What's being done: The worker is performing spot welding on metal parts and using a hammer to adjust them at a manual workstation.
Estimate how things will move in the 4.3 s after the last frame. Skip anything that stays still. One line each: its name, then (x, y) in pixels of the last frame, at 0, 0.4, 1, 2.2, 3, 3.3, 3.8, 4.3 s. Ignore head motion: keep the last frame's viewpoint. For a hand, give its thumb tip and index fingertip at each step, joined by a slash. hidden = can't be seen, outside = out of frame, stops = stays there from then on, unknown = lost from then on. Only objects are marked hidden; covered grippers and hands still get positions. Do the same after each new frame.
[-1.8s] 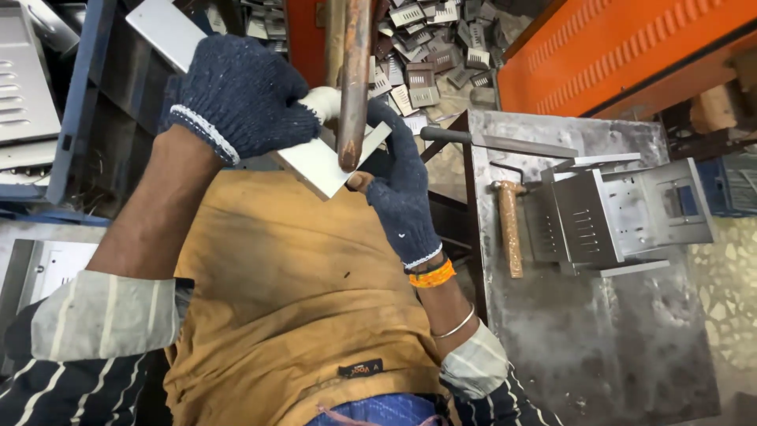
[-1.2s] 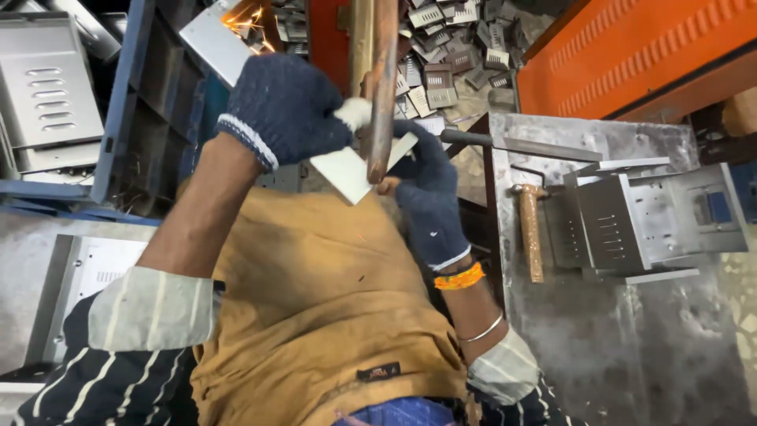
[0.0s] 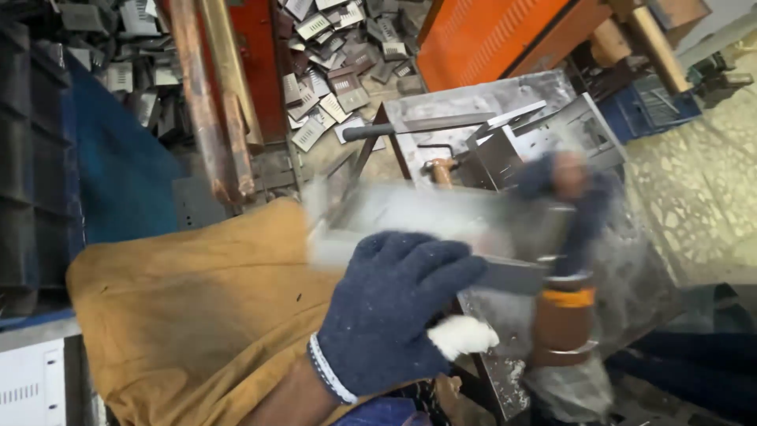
folded sheet-metal housing: (435, 231) (553, 132) (562, 142) (531, 166) stops
folded sheet-metal housing: (30, 385) hidden hidden outside (28, 252) (316, 92) (323, 148) (301, 172)
small louvered metal plate: outside outside outside outside outside (89, 309) (200, 257) (238, 237)
left hand: (474, 330)/(462, 263) (442, 271)/(446, 232) (411, 256)/(404, 232) outside outside (65, 340)/(131, 314) (179, 258)/(246, 239) (193, 239)/(245, 232)
right hand: (586, 165)/(573, 181) (627, 148)/(612, 170) (588, 161)/(596, 169) outside (142, 315)/(157, 254) (259, 203)/(270, 150) (355, 174)/(334, 153) (305, 226)/(320, 187)

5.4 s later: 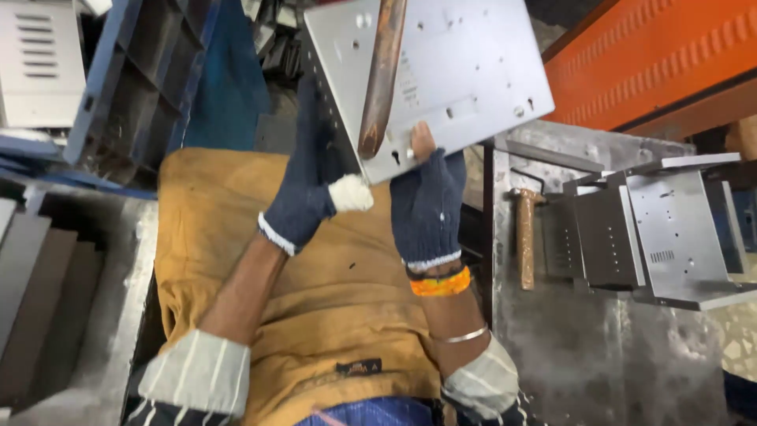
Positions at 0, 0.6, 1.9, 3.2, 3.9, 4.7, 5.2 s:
folded sheet-metal housing: (428, 77) (423, 54) (429, 51) (430, 72) (439, 74) (400, 62) (388, 69)
small louvered metal plate: (331, 106) (323, 84) (319, 88) (398, 185) (401, 183) (389, 186) (382, 187)
left hand: (374, 207)/(305, 82) (367, 185)/(304, 61) (364, 186)/(289, 71) (333, 153)/(349, 111) (336, 152)/(351, 126) (373, 195)/(344, 148) (322, 198)/(306, 127)
right hand: (422, 128)/(424, 102) (410, 117)/(425, 86) (407, 122)/(419, 94) (479, 108)/(464, 85) (473, 110)/(471, 79) (456, 91)/(445, 66) (430, 100)/(427, 73)

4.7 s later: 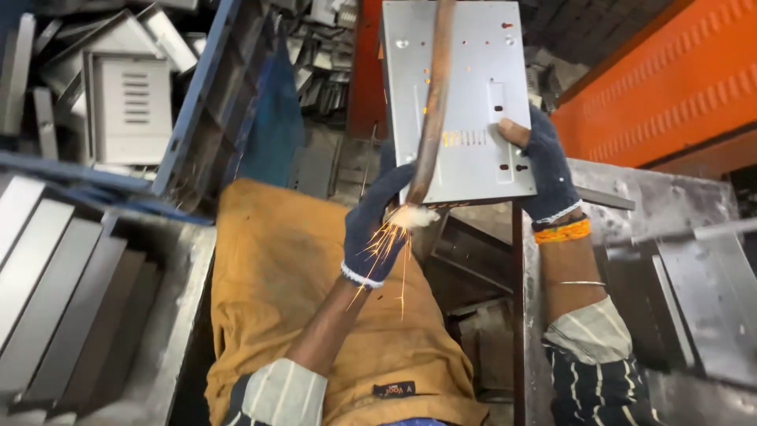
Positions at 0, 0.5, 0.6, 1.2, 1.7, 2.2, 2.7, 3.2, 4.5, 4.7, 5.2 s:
folded sheet-metal housing: (457, 104) (448, 109) (448, 107) (447, 111) (452, 184) (517, 174) (519, 175) (520, 165) (383, 133) (383, 133) (395, 131)
small louvered metal plate: (442, 211) (433, 212) (421, 212) (407, 208) (400, 208) hidden hidden hidden hidden hidden hidden
left hand: (427, 220)/(404, 177) (380, 220)/(370, 157) (380, 214)/(365, 156) (363, 200)/(352, 158) (368, 189)/(336, 163) (424, 212)/(400, 123) (423, 217)/(406, 127) (417, 165)/(416, 105) (411, 140)/(391, 127) (419, 140)/(396, 129) (435, 136)/(406, 128)
right hand: (507, 129)/(494, 108) (484, 136)/(479, 114) (483, 137)/(480, 113) (485, 144)/(479, 119) (496, 162)/(528, 132) (468, 154)/(486, 182) (462, 166)/(481, 189) (468, 158)/(484, 174) (434, 202)/(468, 136) (431, 207)/(463, 140) (458, 194)/(476, 137)

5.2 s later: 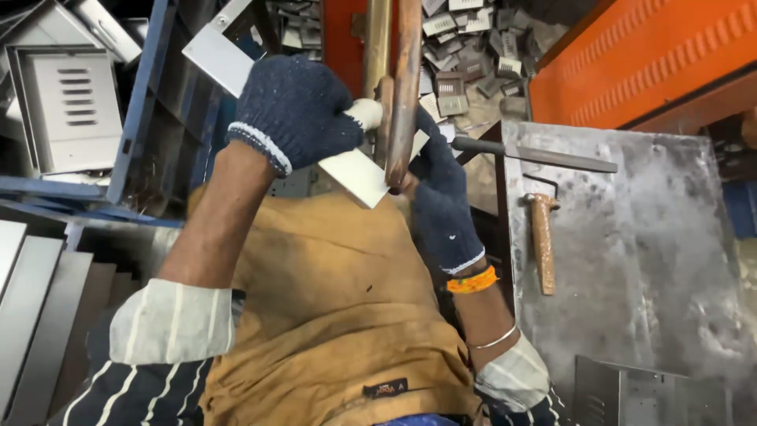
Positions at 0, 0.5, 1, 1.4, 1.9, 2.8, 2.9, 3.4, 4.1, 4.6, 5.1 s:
folded sheet-metal housing: (307, 124) (297, 137) (541, 287) (623, 249) (575, 236) (575, 236) (575, 236) (575, 236) (575, 236) hidden hidden
small louvered metal plate: hidden hidden hidden (567, 234) (552, 245) (552, 245) (552, 245) (552, 245) (552, 245) hidden hidden
folded sheet-metal housing: (9, 251) (9, 251) hidden hidden hidden outside outside outside (180, 204) (271, 147) (413, 170)
small louvered metal plate: (71, 110) (71, 110) (71, 110) (71, 110) (71, 110) (71, 110) (71, 110) (71, 110) (63, 112) (91, 125) (126, 104)
left hand: (367, 122)/(337, 116) (356, 124)/(328, 125) (554, 315)/(565, 288) (531, 289)/(538, 273) (376, 220)/(380, 208) (47, 320)/outside (33, 309)/outside (47, 284)/outside (110, 129)/(90, 123) (106, 134)/(82, 130) (153, 159)/(116, 135)
right hand: (399, 183)/(413, 119) (407, 164)/(409, 120) (618, 256)/(584, 276) (573, 239)/(590, 232) (389, 225)/(391, 215) (199, 301)/(193, 293) (172, 312)/(159, 301) (187, 281)/(209, 252) (265, 253)/(298, 235) (364, 197)/(396, 131) (448, 191)/(441, 155)

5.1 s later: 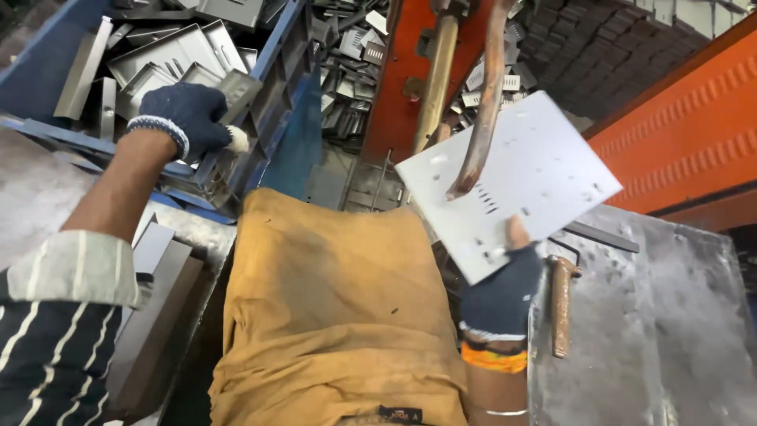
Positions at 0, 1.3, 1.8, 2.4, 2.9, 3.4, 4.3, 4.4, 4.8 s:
folded sheet-metal housing: (509, 187) (462, 185) (479, 138) (492, 147) (477, 158) (484, 174) (503, 154) (507, 152) (503, 132)
small louvered metal plate: (231, 97) (371, 214) (388, 150) (398, 151) (415, 193) (438, 252) (465, 245) (468, 246) (486, 229)
left hand: (242, 147)/(215, 121) (356, 204)/(378, 194) (376, 138)/(403, 121) (392, 142)/(411, 124) (352, 161)/(358, 134) (389, 204)/(407, 170) (415, 206)/(425, 188) (417, 205)/(426, 190) (428, 213)/(439, 186)
right hand: (513, 220)/(505, 190) (454, 239)/(458, 212) (468, 182)/(474, 160) (470, 190)/(484, 168) (491, 216)/(490, 182) (522, 205)/(507, 181) (522, 188)/(529, 166) (526, 188)/(529, 163) (542, 159)/(521, 146)

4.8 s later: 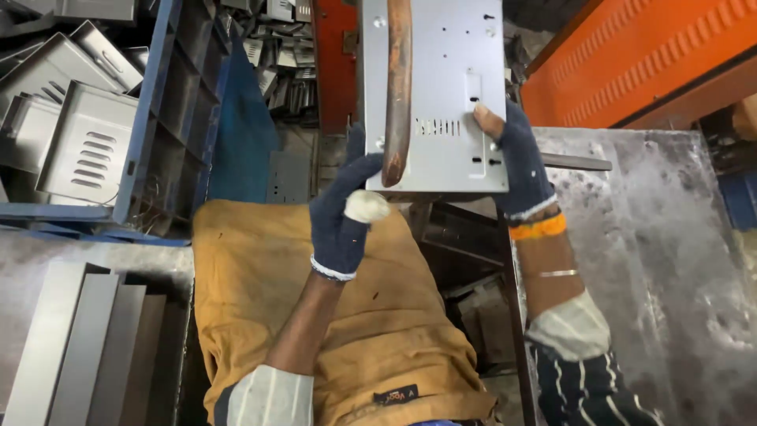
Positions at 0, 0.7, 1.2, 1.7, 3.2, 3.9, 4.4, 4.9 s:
folded sheet-metal housing: (434, 89) (408, 84) (373, 103) (360, 103) (412, 273) (437, 275) (437, 270) (429, 218)
small louvered metal plate: (438, 196) hidden hidden (351, 209) (407, 272) (433, 273) (434, 269) (426, 217)
ball-peen hammer with brown handle: (509, 240) (509, 240) (509, 240) (509, 240) (546, 243) (607, 255) (562, 275) (546, 314)
left hand: (370, 194)/(377, 162) (403, 201)/(374, 166) (345, 222)/(311, 159) (316, 215)/(286, 167) (402, 243)/(411, 234) (429, 237)/(439, 233) (426, 233)/(436, 227) (428, 202)/(432, 191)
right hand: (482, 110)/(462, 99) (460, 82)/(449, 62) (420, 119)/(414, 93) (408, 124)/(410, 103) (527, 224)/(539, 222) (535, 231)/(564, 196) (535, 243)/(515, 244) (531, 292)/(515, 288)

